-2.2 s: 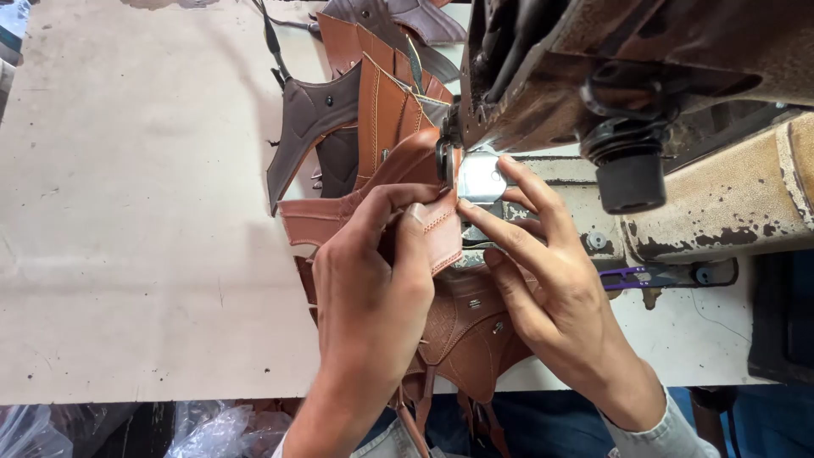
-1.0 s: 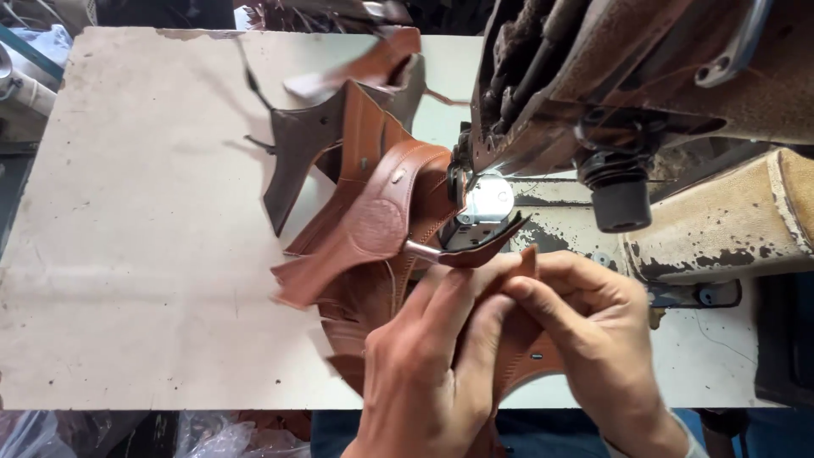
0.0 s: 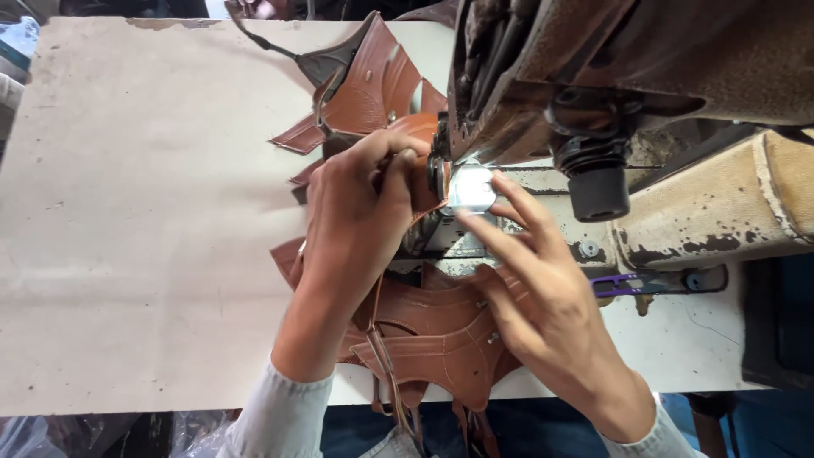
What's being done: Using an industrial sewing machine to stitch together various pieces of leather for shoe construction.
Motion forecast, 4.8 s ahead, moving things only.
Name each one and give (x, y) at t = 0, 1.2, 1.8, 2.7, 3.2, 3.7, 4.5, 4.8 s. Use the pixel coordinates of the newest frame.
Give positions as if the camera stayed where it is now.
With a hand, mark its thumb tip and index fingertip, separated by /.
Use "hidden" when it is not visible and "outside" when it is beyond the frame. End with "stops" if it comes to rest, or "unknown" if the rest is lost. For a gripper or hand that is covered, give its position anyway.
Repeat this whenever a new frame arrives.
brown leather sandal upper: (401, 159) (361, 178) hidden hidden hidden hidden hidden hidden
brown leather sandal upper: (439, 350) (419, 269) (380, 153) (365, 185) hidden hidden hidden hidden
brown leather sandal upper: hidden (437, 307) (437, 307) (405, 253) (392, 155) (357, 126) stops
brown leather sandal upper: hidden hidden (471, 337) (471, 337) (471, 337) (492, 344) (409, 255) (399, 199)
left hand: (400, 155)/(418, 146) (413, 243)/(421, 214) (401, 173)/(418, 153) (405, 227)/(414, 209) (400, 170)/(416, 157) (421, 186)/(415, 149) (400, 241)/(415, 213) (393, 209)/(413, 184)
right hand: (479, 278)/(460, 215) (495, 270)/(464, 223) (496, 264)/(507, 195) (486, 270)/(458, 221) (490, 268)/(455, 212) (573, 381)/(594, 336) (496, 276)/(460, 213) (499, 270)/(458, 214)

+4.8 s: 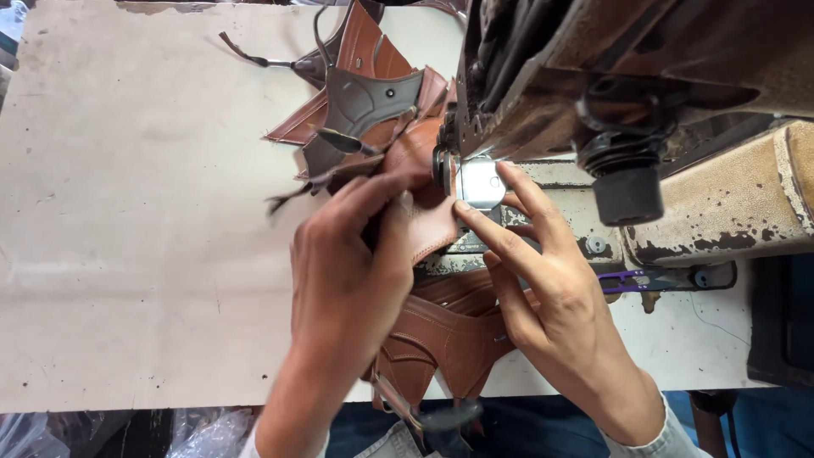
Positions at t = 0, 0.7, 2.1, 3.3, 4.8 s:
brown leather sandal upper: (401, 191) (374, 229) hidden hidden hidden
brown leather sandal upper: (464, 343) (501, 339) (373, 133) (358, 157) hidden
brown leather sandal upper: hidden hidden (466, 349) (416, 240) (342, 151)
brown leather sandal upper: hidden hidden hidden (429, 341) (409, 256)
left hand: (394, 202)/(415, 175) (493, 290)/(498, 266) (398, 155)/(425, 147) (416, 204)/(423, 192) (422, 226)/(430, 212)
right hand: (503, 265)/(462, 207) (535, 344)/(558, 319) (507, 288)/(515, 220) (494, 272)/(459, 209) (495, 266)/(462, 215)

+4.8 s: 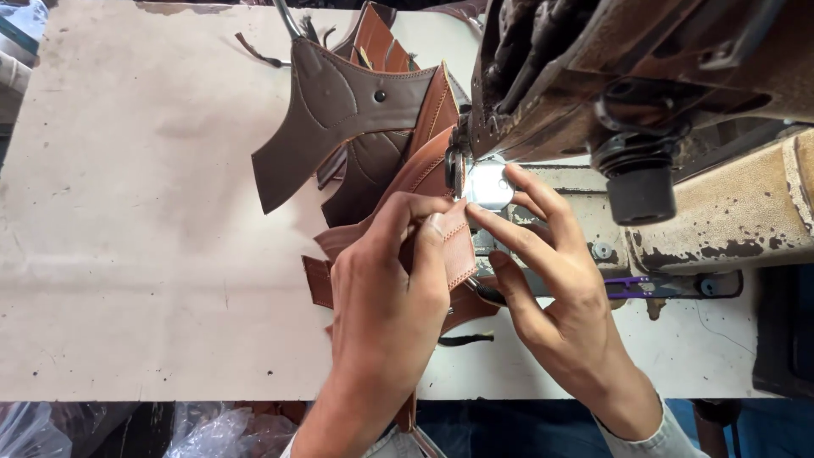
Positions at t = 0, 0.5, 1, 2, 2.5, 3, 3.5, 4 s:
brown leather sandal upper: (420, 248) (338, 91) (338, 75) stops
brown leather sandal upper: hidden (434, 313) (440, 319) (389, 216) (373, 126) (357, 95) (357, 95) hidden
brown leather sandal upper: hidden hidden hidden (460, 314) (460, 314) (513, 348) (429, 250) (417, 188)
left hand: (432, 221)/(440, 207) (425, 166)/(436, 154) (424, 211)/(430, 192) (421, 216)/(435, 191) (424, 149)/(443, 138) (521, 369)/(504, 314) (421, 230)/(434, 200) (420, 164)/(442, 141)
right hand: (503, 262)/(471, 211) (517, 266)/(470, 206) (474, 338)/(490, 286) (503, 269)/(474, 212) (510, 263)/(508, 201) (531, 357)/(524, 351) (500, 267)/(471, 210) (512, 266)/(473, 204)

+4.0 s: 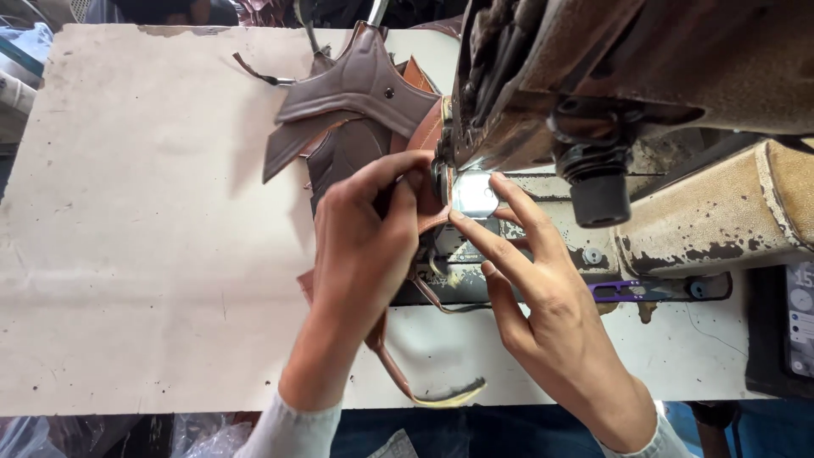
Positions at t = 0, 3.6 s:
left hand: (405, 180)/(426, 158) outside
right hand: (497, 276)/(456, 217) outside/(104, 444)

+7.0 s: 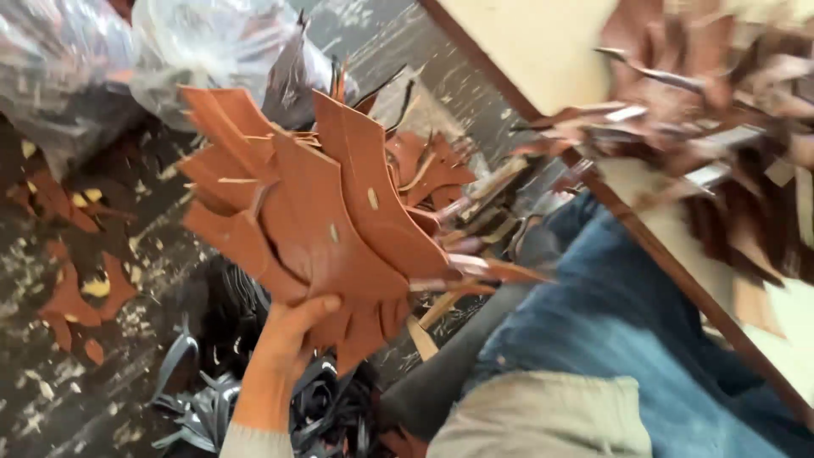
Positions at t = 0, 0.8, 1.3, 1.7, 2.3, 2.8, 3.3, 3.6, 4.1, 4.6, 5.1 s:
stack of brown leather uppers: (318, 229) outside outside outside outside outside hidden hidden hidden hidden hidden
left hand: (330, 299)/(314, 253) outside outside outside outside outside outside outside outside outside outside

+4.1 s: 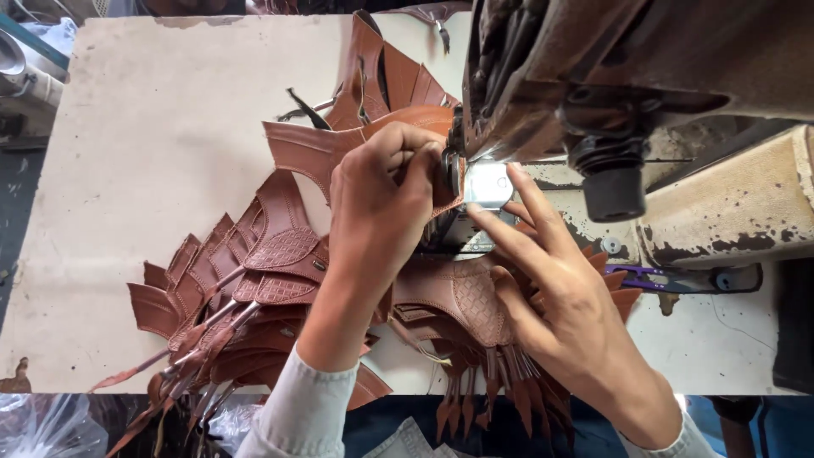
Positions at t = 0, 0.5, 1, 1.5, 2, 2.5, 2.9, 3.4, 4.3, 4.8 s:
embossed brown leather upper: (362, 153) (350, 176) (350, 176) (350, 176) hidden hidden hidden hidden hidden hidden
embossed brown leather upper: (473, 299) (504, 296) (535, 327) (434, 245) (377, 149) (372, 197) hidden hidden hidden hidden
embossed brown leather upper: hidden hidden (492, 297) (492, 297) (492, 297) (503, 309) (423, 249) (388, 160) (372, 203) (372, 203)
embossed brown leather upper: hidden hidden hidden hidden hidden hidden (471, 291) (471, 291) (516, 274) (428, 271)
left hand: (426, 148)/(437, 145) (478, 302)/(464, 281) (558, 358)/(546, 287) (434, 212)/(436, 205) (433, 152)/(443, 153) (494, 305)/(491, 267) (418, 235)/(427, 207) (413, 170)/(433, 151) (520, 324)/(514, 271) (435, 252)/(444, 213)
right hand: (505, 278)/(484, 206) (544, 281)/(570, 221) (566, 308)/(563, 297) (506, 267)/(482, 214) (546, 261)/(554, 201) (541, 292)/(536, 275) (496, 269)/(474, 218) (528, 261)/(513, 197) (549, 262)/(555, 232) (506, 263)/(488, 216)

